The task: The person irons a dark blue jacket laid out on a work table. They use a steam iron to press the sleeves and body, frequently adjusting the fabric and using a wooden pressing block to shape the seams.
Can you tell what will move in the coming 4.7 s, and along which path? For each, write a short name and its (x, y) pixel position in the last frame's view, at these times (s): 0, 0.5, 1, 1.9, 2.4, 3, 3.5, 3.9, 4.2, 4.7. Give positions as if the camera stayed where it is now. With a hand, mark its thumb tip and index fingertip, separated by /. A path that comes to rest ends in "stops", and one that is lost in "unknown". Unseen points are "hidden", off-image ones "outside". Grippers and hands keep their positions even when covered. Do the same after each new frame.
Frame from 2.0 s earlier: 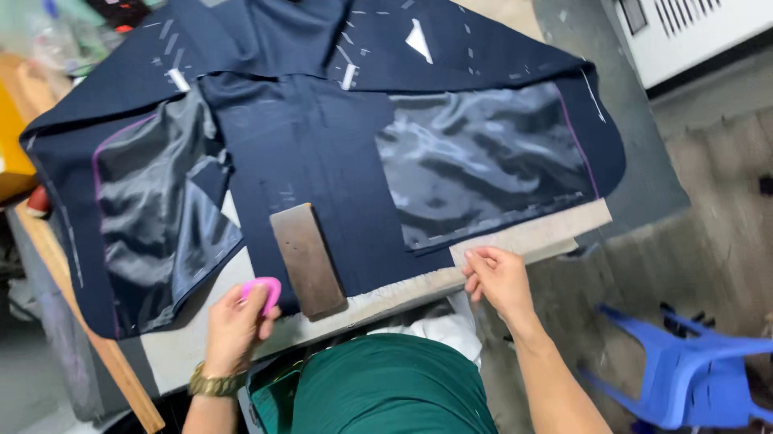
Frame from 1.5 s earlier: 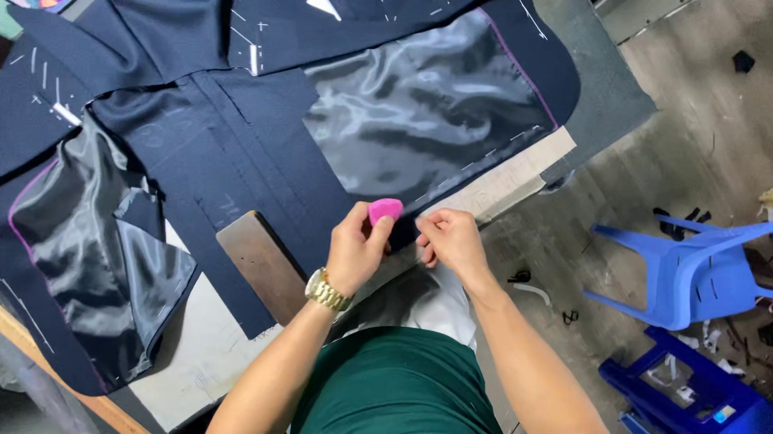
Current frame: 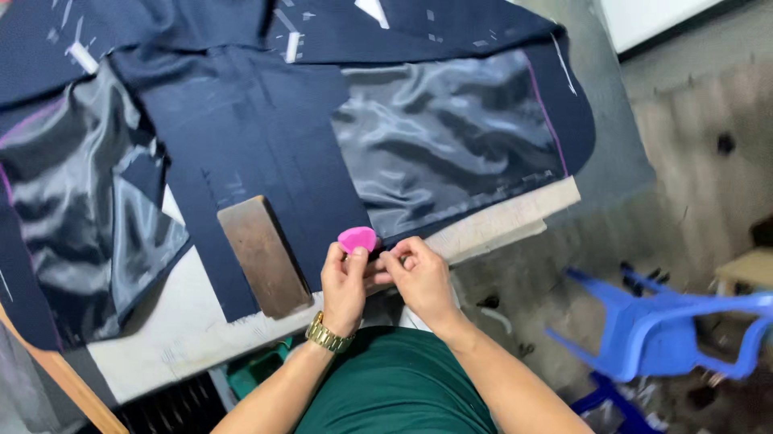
pink tailor's chalk: (356, 240) (313, 242) (344, 237) (336, 252) (323, 223) (170, 230) hidden hidden hidden hidden
wooden pressing block: (263, 257) (263, 257) (263, 257) (263, 257) (263, 257) (263, 257) (263, 257) (263, 257) (263, 257) (246, 272)
left hand: (361, 247)/(363, 248) (319, 247)/(322, 246) (350, 239)/(348, 244) (338, 253)/(336, 257) (329, 230)/(330, 232) (180, 237)/(178, 246) outside outside outside (265, 286)/(210, 262)
right hand: (389, 255)/(395, 257) (357, 224)/(339, 219) (358, 217)/(350, 208) (359, 216)/(350, 207) (410, 216)/(393, 208) (390, 269)/(380, 260) (387, 248)/(387, 241) (404, 244)/(405, 235) (402, 225)/(408, 210) (402, 224)/(402, 216)

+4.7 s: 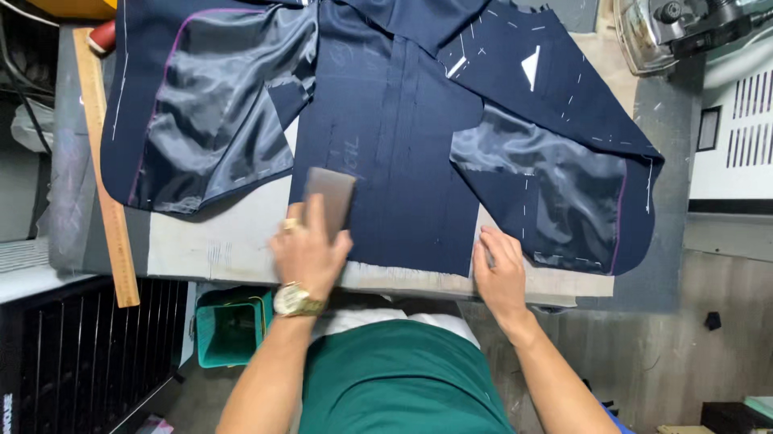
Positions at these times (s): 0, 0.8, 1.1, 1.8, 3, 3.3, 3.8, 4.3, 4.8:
dark blue jacket: (389, 108) (389, 108) (389, 108) (389, 108) (389, 108) (389, 108) (389, 108) (399, 112) (407, 113)
wooden pressing block: (321, 217) (202, 245) stops
left hand: (339, 235)/(314, 193) (349, 265)/(357, 264) (364, 275)/(367, 272) (343, 249)/(345, 254) (378, 248)/(388, 240) (346, 246)/(351, 238) (446, 258)/(452, 254) (451, 271)/(456, 264) (455, 263)/(453, 263)
right hand: (473, 241)/(476, 235) (419, 264)/(421, 254) (403, 291)/(406, 280) (436, 266)/(440, 260) (402, 255)/(399, 249) (402, 276)/(401, 267) (490, 252)/(504, 244) (473, 260)/(476, 258) (462, 269)/(471, 257)

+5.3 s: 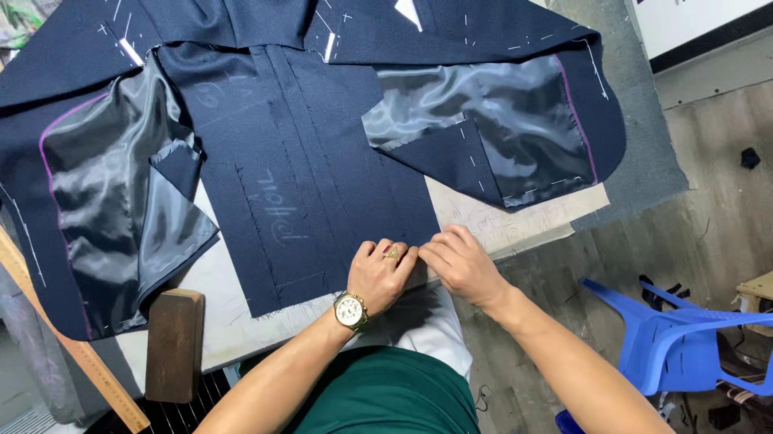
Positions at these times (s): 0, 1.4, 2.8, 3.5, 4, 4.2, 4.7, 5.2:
left hand: (411, 256)/(415, 251) (407, 227)/(400, 230) (410, 236)/(404, 238) (410, 237)/(404, 238) (409, 236)/(403, 235) (410, 236)/(404, 234) (408, 233)/(400, 229) (351, 271)/(344, 264)
right hand: (427, 258)/(418, 250) (446, 218)/(445, 206) (418, 261)/(423, 247) (418, 259)/(422, 242) (414, 257)/(419, 245) (414, 259)/(416, 248) (418, 241)/(422, 238) (418, 238)/(422, 238)

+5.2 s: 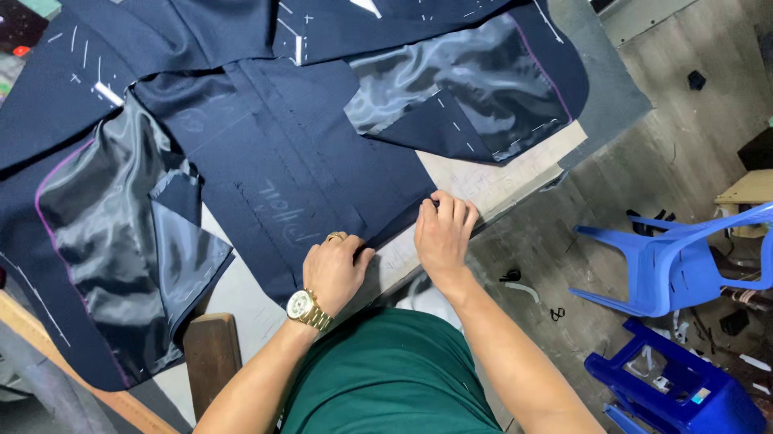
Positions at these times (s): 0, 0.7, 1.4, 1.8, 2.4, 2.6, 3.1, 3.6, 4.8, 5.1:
dark blue jacket: (280, 135) (281, 133) (282, 132) (281, 131) (282, 131) (280, 131) (281, 129) (280, 128) (278, 113) (278, 113)
left hand: (369, 252)/(360, 248) (353, 243)/(348, 246) (353, 246)/(347, 247) (356, 245)/(353, 242) (368, 231)/(375, 229) (371, 231)/(374, 229) (394, 226)/(397, 215) (397, 224)/(402, 216) (398, 209)/(414, 212) (394, 211)/(409, 205)
right hand: (424, 204)/(427, 204) (398, 215)/(424, 202) (399, 215)/(423, 201) (399, 216)/(424, 202) (402, 214)/(425, 201) (402, 213)/(425, 200) (413, 212)/(426, 199) (438, 206)/(433, 198) outside outside

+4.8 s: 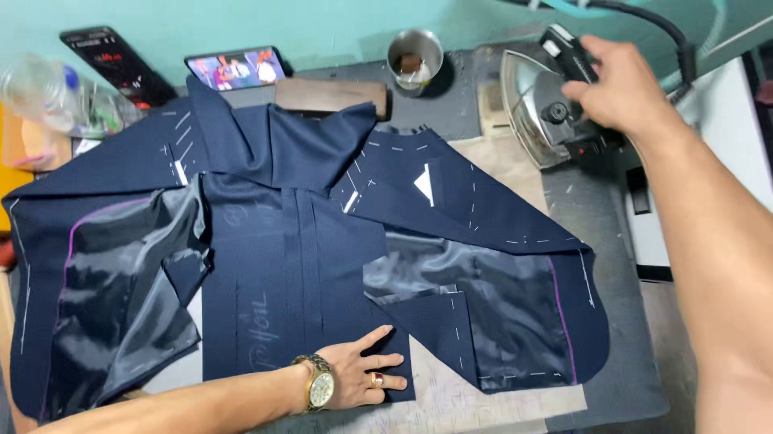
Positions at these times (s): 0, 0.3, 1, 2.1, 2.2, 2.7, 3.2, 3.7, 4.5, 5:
wooden pressing block: (129, 428) (129, 428) (129, 428) (129, 428) (129, 428) (129, 428) (129, 428) outside (201, 398) (265, 404)
steam iron: (562, 111) (638, 287) outside outside outside outside outside stops
left hand: (359, 391)/(377, 395) (358, 385)/(376, 384) (335, 395)/(365, 400) (331, 401)/(369, 396) (328, 400)/(380, 393) (327, 405)/(402, 397) (286, 409)/(315, 406) outside outside/(226, 378) outside/(283, 397)
right hand: (565, 89)/(572, 58) (637, 256)/(652, 277) outside outside outside outside outside outside outside outside

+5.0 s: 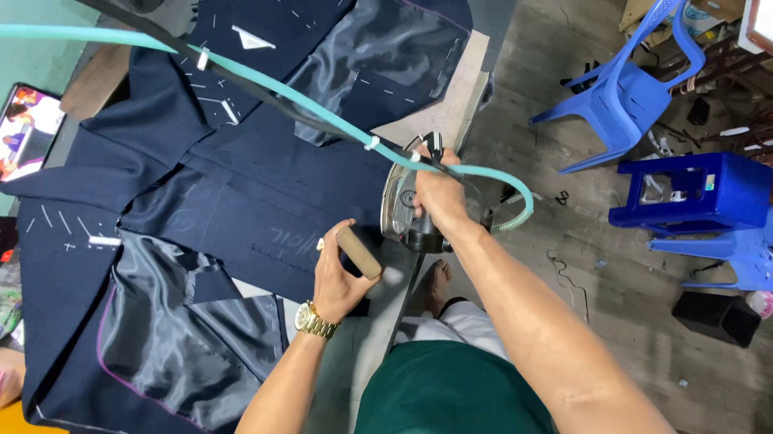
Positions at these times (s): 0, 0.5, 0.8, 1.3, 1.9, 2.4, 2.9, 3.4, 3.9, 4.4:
dark blue jacket: (242, 178) (242, 178) (242, 178) (242, 178) (242, 178) (269, 174) (244, 174) (243, 195) (238, 187) (247, 184)
wooden pressing block: (355, 259) (362, 257) (369, 252) (372, 241) (395, 188) (394, 193) (394, 193) (393, 177) stops
steam iron: (417, 198) (416, 200) (415, 198) (428, 190) (488, 144) (507, 90) (450, 62) (453, 76) stops
left hand: (381, 267)/(349, 224) (394, 259)/(352, 222) (392, 256)/(357, 221) (397, 248)/(356, 208) (420, 189)/(391, 158) (368, 41)/(369, 39) (316, 296)/(308, 291) (362, 311)/(346, 309) (346, 326)/(309, 311) (329, 312)/(329, 310)
right hand: (420, 148)/(417, 167) (420, 145)/(422, 160) (420, 143)/(420, 161) (430, 136)/(433, 154) (468, 119)/(468, 107) (493, 61)/(482, 55) (428, 78)/(415, 47) (409, 204)/(382, 197) (340, 299)/(306, 292) (345, 300)/(316, 292)

